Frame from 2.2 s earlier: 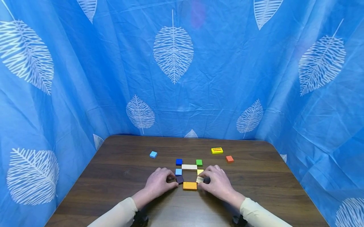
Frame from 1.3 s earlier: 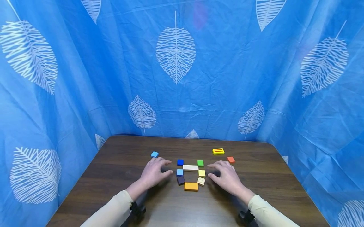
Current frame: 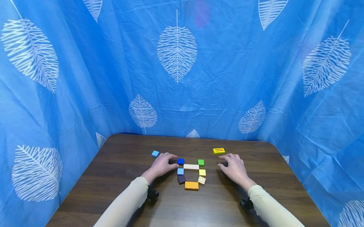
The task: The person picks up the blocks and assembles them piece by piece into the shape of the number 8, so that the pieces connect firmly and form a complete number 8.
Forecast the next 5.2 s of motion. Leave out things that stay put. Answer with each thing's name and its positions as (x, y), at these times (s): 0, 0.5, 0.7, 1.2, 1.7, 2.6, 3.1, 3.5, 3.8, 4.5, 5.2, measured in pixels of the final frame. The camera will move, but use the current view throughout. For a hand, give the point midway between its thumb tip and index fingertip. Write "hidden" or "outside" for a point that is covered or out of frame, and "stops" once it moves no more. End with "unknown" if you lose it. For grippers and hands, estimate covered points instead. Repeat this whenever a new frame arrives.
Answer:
small red-orange square block: (232, 159) (232, 159) (232, 159) (232, 159) (232, 159) (231, 158) (223, 153) (214, 153) (209, 153) (202, 154) (201, 156)
right hand: (220, 162) (231, 159) (234, 161) (235, 162) (235, 163) (236, 162) (228, 156) (218, 156) (213, 155) (206, 155) (204, 156)

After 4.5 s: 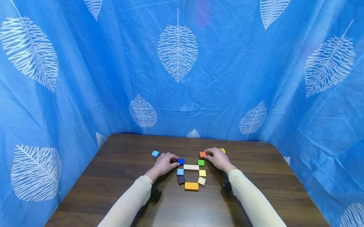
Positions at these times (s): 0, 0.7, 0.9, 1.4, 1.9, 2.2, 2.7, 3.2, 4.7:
left hand: (180, 162) (180, 162) (180, 162) (180, 163) (180, 163) (180, 163) (180, 162) (180, 162) (157, 152)

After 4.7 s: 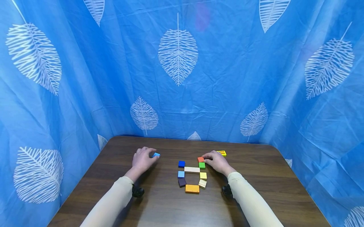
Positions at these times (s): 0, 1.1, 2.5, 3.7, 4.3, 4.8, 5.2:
small light blue square block: (156, 155) (157, 156) (157, 155) (168, 155) (177, 158) (180, 158) (181, 158)
left hand: (158, 154) (155, 159) (155, 159) (167, 157) (176, 159) (179, 159) (180, 158)

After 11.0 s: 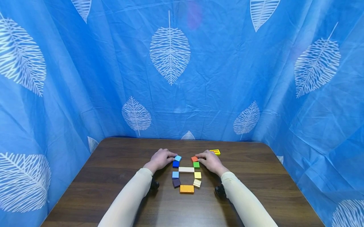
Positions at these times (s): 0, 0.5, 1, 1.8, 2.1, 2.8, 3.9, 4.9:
yellow rectangular block with red stripes: (215, 152) (215, 152) (215, 152) (215, 152) (215, 152) (215, 152) (213, 154) (212, 161)
right hand: (198, 159) (198, 159) (198, 158) (198, 158) (199, 158) (214, 152) (215, 156) (215, 163)

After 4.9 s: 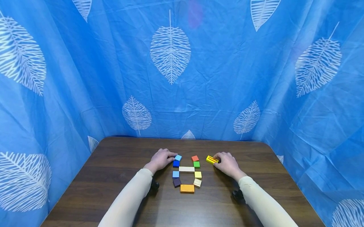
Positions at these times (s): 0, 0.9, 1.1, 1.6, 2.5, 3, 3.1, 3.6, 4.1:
yellow rectangular block with red stripes: (212, 160) (212, 161) (213, 161) (212, 161) (208, 155) (198, 151) (196, 151) (189, 150) (187, 152)
right hand: (215, 162) (218, 166) (219, 166) (219, 166) (214, 158) (204, 154) (202, 153) (195, 153) (193, 153)

